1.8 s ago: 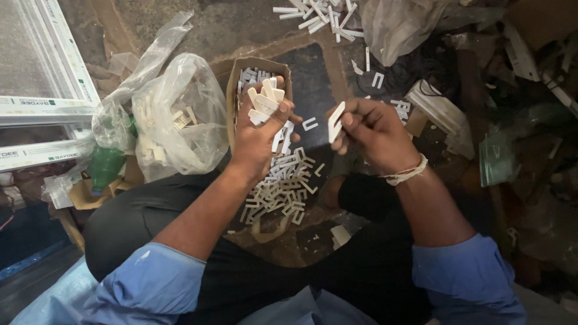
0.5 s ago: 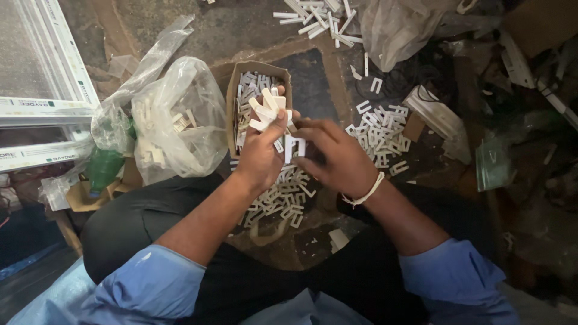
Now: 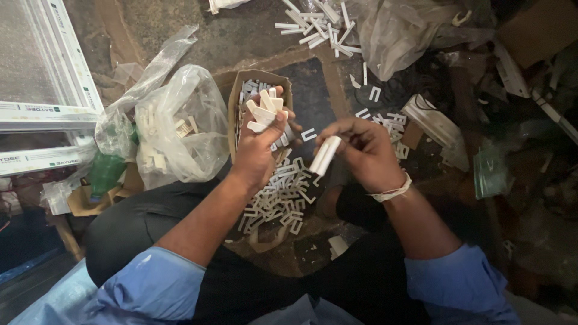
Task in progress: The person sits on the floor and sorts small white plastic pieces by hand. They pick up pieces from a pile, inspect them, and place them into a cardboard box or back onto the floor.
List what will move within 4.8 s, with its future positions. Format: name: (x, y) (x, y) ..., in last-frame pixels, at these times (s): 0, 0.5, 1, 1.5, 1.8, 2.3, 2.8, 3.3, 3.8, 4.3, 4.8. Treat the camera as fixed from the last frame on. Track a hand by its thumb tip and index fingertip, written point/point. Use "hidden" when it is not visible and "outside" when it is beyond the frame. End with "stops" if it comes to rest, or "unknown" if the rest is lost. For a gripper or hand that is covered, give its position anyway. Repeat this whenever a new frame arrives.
handful of white plastic clips: (268, 112) (260, 106) (289, 129) (303, 131) (300, 131) (294, 134) (285, 135) (284, 134) (284, 138) (285, 141) (299, 147)
white U-shaped plastic clip: (325, 155) (317, 166) hidden hidden hidden hidden hidden hidden hidden hidden hidden
pair of white U-shaped clips: hidden hidden hidden (315, 142) (353, 128) (348, 119) (350, 111) (366, 124) (414, 125) (401, 121) hidden
left hand: (281, 114)/(279, 92) (277, 109)/(273, 86) (303, 142)/(300, 121) (307, 136)/(312, 125) (311, 139)/(308, 130) (308, 138)/(305, 126) (290, 124)/(293, 118) (290, 124)/(289, 118) (285, 119)/(290, 119) (282, 115)/(294, 120) (292, 127)/(307, 129)
right hand: (330, 141)/(324, 135) (338, 126)/(306, 137) (316, 149)/(321, 130) (321, 134)/(325, 120) (355, 111)/(342, 107) (366, 99)/(349, 103) (380, 99)/(349, 82) (399, 91)/(374, 94) (441, 79)/(404, 91) (390, 125)/(392, 108) (316, 153)/(322, 149)

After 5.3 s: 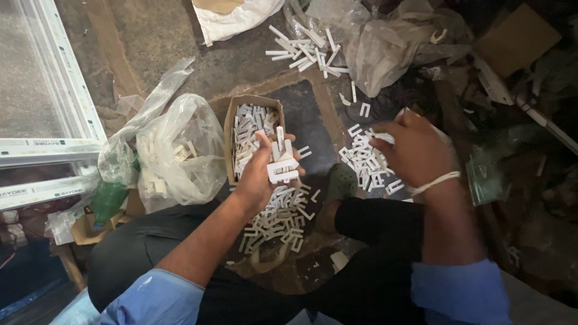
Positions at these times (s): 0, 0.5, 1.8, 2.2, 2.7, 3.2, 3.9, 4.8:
handful of white plastic clips: (282, 161) (288, 166) (288, 162) (300, 175) (269, 148) (289, 156) (294, 159) (284, 156)
white L-shaped plastic piece: hidden hidden hidden (308, 151) (321, 147) hidden hidden hidden
left hand: (259, 134)/(294, 140) (270, 142)/(298, 146) (291, 154)/(301, 145) (306, 170)/(316, 160) (261, 133)/(271, 129) (288, 156)/(293, 133) (282, 152)/(296, 141) (290, 147)/(296, 139)
right hand: (371, 143)/(375, 135) (314, 168)/(317, 156) (353, 165)/(358, 148) (310, 153)/(312, 147) (321, 142)/(327, 135) (305, 159)/(306, 143) (302, 160)/(301, 150) (304, 173)/(310, 162)

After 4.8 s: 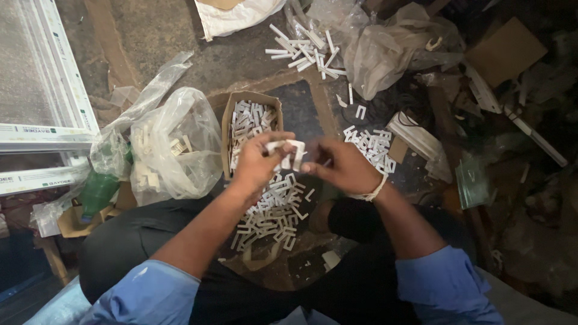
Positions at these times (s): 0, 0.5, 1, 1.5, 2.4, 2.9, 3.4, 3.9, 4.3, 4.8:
handful of white plastic clips: (284, 152) (272, 139) (282, 149) hidden hidden hidden hidden hidden hidden hidden
white U-shaped plastic clip: (293, 157) (304, 176) hidden hidden hidden hidden hidden hidden hidden hidden
white U-shaped plastic clip: hidden (278, 135) (295, 145) (296, 143) hidden hidden hidden hidden hidden hidden
left hand: (290, 143)/(296, 136) (277, 134)/(280, 118) (294, 155)/(295, 135) (285, 149)/(286, 143) (229, 82)/(216, 67) (180, 50)/(164, 42) (163, 57)/(150, 50) (163, 49)/(148, 44) (133, 46)/(123, 44) (85, 44)/(83, 45)
right hand: (302, 170)/(308, 159) (306, 164)/(304, 162) (305, 154)/(309, 153) (305, 149)/(303, 142) (312, 177)/(315, 152) (246, 167)/(240, 149) (245, 162)/(244, 146) (238, 171)/(240, 160) (254, 145)/(259, 138) (234, 132)/(238, 131)

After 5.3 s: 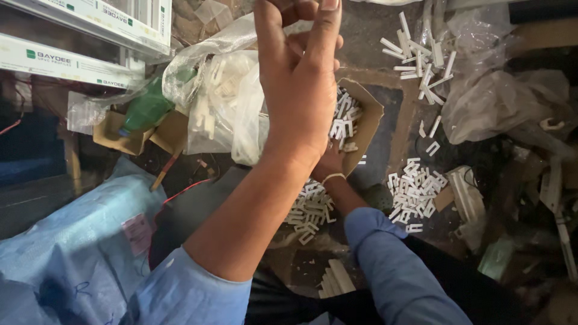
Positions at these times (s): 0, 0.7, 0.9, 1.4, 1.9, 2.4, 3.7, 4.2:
large handful of white plastic clips: hidden hidden hidden (395, 171) (400, 193) (408, 197) (390, 186) (401, 149)
white U-shaped plastic clip: hidden hidden hidden hidden hidden hidden (486, 200) (495, 215)
left hand: (335, 5)/(314, 2) (358, 15)/(339, 25) (359, 11)/(338, 7) (425, 70)/(412, 59) (397, 179)/(412, 158) (391, 180)/(404, 180) (386, 165)/(411, 159) (378, 127)/(424, 112)
right hand: (303, 158)/(308, 137) (301, 161)/(300, 146) (311, 160)/(308, 145) (390, 189)/(401, 171) (393, 222)/(429, 191) (434, 236)/(452, 196) (477, 205)/(466, 196) (480, 217)/(468, 205)

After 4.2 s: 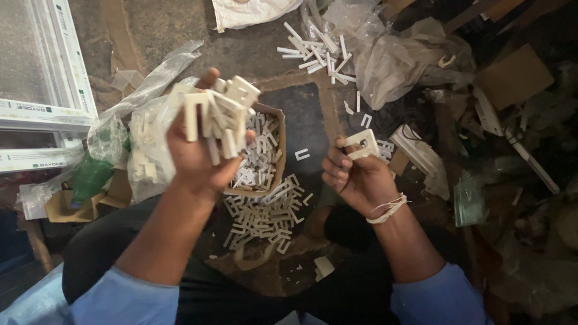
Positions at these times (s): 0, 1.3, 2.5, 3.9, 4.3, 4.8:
large handful of white plastic clips: (219, 113) (230, 123) (306, 182) (263, 142) (292, 173) (290, 178)
left hand: (187, 102)/(215, 78) (212, 104)/(231, 86) (311, 171)/(327, 162) (258, 121)/(279, 116) (290, 144)/(304, 142) (295, 147)/(314, 152)
right hand: (352, 151)/(341, 145) (304, 147)/(304, 141) (382, 162)/(385, 147) (367, 155)/(369, 148) (351, 162)/(354, 146) (327, 172)/(325, 160)

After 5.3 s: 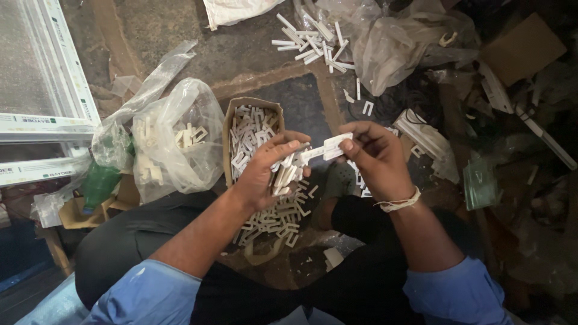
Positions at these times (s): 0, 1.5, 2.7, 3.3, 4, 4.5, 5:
large handful of white plastic clips: (289, 171) (278, 155) (297, 180) (291, 171) (274, 169) (279, 169) (285, 180)
white slotted plastic clip: (337, 146) (313, 202) hidden hidden hidden hidden hidden
left hand: (293, 142)/(308, 140) (282, 133)/(287, 127) (307, 152)/(319, 154) (294, 150)/(306, 147) (277, 151)/(283, 147) (271, 136)/(288, 152) (277, 144)/(300, 158)
right hand: (345, 142)/(341, 132) (324, 199)/(312, 193) (323, 175)/(323, 157) (375, 151)/(371, 144) (491, 103)/(457, 82) (419, 103)/(407, 95) (307, 188)/(298, 172)

